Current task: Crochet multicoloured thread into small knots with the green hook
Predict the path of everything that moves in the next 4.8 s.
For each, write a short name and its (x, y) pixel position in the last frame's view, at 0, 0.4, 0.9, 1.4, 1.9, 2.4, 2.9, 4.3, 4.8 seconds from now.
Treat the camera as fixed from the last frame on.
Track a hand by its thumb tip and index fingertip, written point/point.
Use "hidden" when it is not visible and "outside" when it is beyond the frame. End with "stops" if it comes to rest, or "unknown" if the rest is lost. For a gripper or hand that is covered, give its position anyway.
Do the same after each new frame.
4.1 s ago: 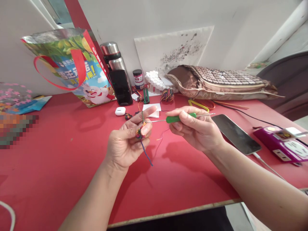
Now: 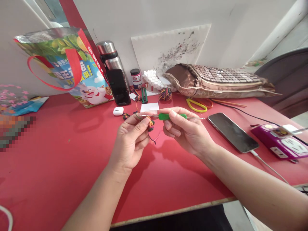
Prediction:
green-handled crochet hook: (173, 117) (171, 119) (172, 117) (170, 118) (172, 117) (174, 117) (177, 117) (179, 117) (180, 117)
multicoloured crochet knot with a blue thread tail: (150, 124) (148, 124) (150, 122) (146, 123) (144, 124) (143, 125) (145, 127) (146, 130) (147, 131)
left hand: (155, 119)/(153, 114) (152, 124)/(149, 119) (153, 121)/(148, 116) (149, 122)/(147, 117) (148, 116)/(147, 112) (150, 122)/(149, 116) (150, 127)/(151, 116) (145, 127)/(153, 112) (148, 130)/(155, 115)
right hand: (169, 112)/(162, 112) (166, 115)/(161, 115) (168, 111)/(162, 112) (166, 113)/(161, 113) (168, 111)/(162, 113) (170, 111)/(163, 113) (173, 110)/(167, 114) (174, 112)/(170, 114) (174, 111)/(172, 117)

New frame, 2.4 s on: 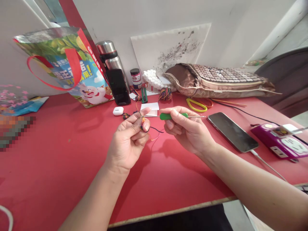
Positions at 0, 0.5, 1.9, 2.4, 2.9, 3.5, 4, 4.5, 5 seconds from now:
multicoloured crochet knot with a blue thread tail: (143, 124) (145, 127) (146, 130) (147, 131) (148, 129) (147, 126) (151, 127) (150, 127) (145, 124)
left hand: (149, 122)/(148, 115) (150, 127)/(151, 116) (145, 127)/(153, 112) (148, 129)/(155, 115) (152, 128)/(157, 115) (153, 121)/(153, 117) (156, 121)/(152, 124) (155, 119)/(153, 119) (152, 122)/(146, 105)
right hand: (169, 110)/(163, 113) (173, 110)/(167, 113) (174, 111)/(170, 114) (174, 110)/(171, 116) (175, 110)/(172, 117) (170, 110)/(162, 113) (170, 111)/(162, 114) (171, 109)/(163, 113) (169, 112)/(161, 114)

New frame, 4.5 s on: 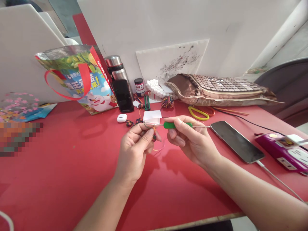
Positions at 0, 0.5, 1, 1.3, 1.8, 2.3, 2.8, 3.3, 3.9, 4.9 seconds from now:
green-handled crochet hook: (178, 126) (175, 128) (174, 141) (176, 134) (181, 132) (182, 131) (183, 129) (180, 127) (177, 132) (176, 131)
multicoloured crochet knot with a blue thread tail: (154, 135) (149, 132) (153, 133) (149, 136) (145, 139) (141, 141) (145, 143) (152, 137) (152, 142) (155, 140)
left hand: (159, 128)/(157, 128) (156, 131)/(150, 115) (159, 129)/(153, 118) (156, 134)/(152, 117) (149, 137)/(154, 118) (146, 138)/(155, 110) (151, 142)/(159, 123) (158, 134)/(151, 115) (159, 136)/(155, 119) (157, 129)/(147, 111)
right hand: (174, 119)/(167, 122) (172, 121)/(164, 123) (164, 141)/(156, 131) (172, 134)/(161, 128) (179, 128)/(168, 127) (181, 125)/(171, 127) (182, 124)/(170, 127) (178, 120)/(167, 123) (174, 127)/(164, 129) (172, 126)/(162, 127)

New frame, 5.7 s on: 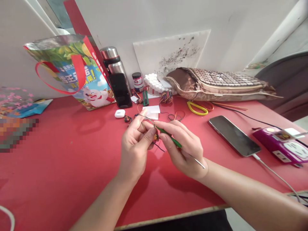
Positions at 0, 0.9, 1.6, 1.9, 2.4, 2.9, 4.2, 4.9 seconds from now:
green-handled crochet hook: (170, 137) (184, 123) (185, 123) (179, 122) (171, 133) (176, 127) (177, 122) (177, 124)
multicoloured crochet knot with a blue thread tail: (155, 137) (139, 138) (137, 139) (146, 137) (153, 135) (141, 135) (150, 136) (149, 135)
left hand: (158, 125)/(151, 108) (149, 129)/(152, 112) (147, 131)/(156, 111) (155, 127)/(153, 112) (157, 125)/(151, 109) (149, 125)/(153, 113) (155, 126)/(153, 110) (155, 125)/(155, 112)
right hand: (163, 137)/(153, 125) (180, 117)/(168, 120) (182, 116)/(170, 121) (176, 115)/(164, 120) (165, 132)/(155, 121) (172, 123)/(161, 118) (174, 115)/(163, 117) (172, 115)/(162, 121)

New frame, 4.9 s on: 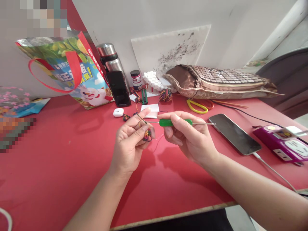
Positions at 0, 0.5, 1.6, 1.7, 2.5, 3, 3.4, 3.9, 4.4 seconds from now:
green-handled crochet hook: (176, 123) (171, 133) (178, 126) (178, 125) (178, 126) (177, 122) (174, 122) (177, 126) (186, 133)
multicoloured crochet knot with a blue thread tail: (147, 135) (151, 137) (128, 136) (127, 136) (125, 135) (139, 137) (155, 137) (156, 135) (160, 134)
left hand: (154, 124)/(153, 110) (159, 125)/(158, 113) (136, 131)/(151, 109) (133, 131)/(151, 110) (133, 130)/(147, 116) (147, 131)/(155, 117) (159, 128)/(158, 113) (170, 143)/(165, 115) (164, 139)/(162, 119)
right hand: (171, 114)/(161, 120) (163, 133)/(151, 123) (174, 118)/(162, 122) (172, 118)/(162, 121) (172, 119)/(162, 122) (172, 114)/(162, 118) (169, 114)/(160, 118) (156, 127)/(158, 128) (165, 129)/(163, 127)

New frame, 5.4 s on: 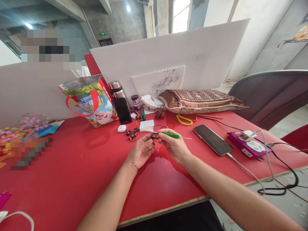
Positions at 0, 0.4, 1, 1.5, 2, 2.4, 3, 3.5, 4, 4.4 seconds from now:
green-handled crochet hook: (171, 135) (168, 137) (169, 135) (170, 137) (160, 129) stops
multicoloured crochet knot with a blue thread tail: (154, 137) (152, 137) (154, 138) (154, 139) (146, 131) (148, 134) (148, 134) (147, 136) stops
left hand: (154, 141)/(154, 136) (155, 142)/(151, 133) (154, 141)/(153, 134) (152, 137)/(154, 135) (148, 137)/(148, 134) (153, 138)/(152, 135) (142, 137)/(144, 136) (150, 139)/(150, 136) (154, 140)/(147, 137) (148, 139)/(151, 135)
right hand: (158, 134)/(160, 132) (156, 137)/(157, 136) (157, 137)/(159, 135) (158, 138)/(159, 137) (149, 128)/(150, 126) (150, 129)/(152, 128) (150, 130)/(152, 129) (149, 131)/(151, 131) stops

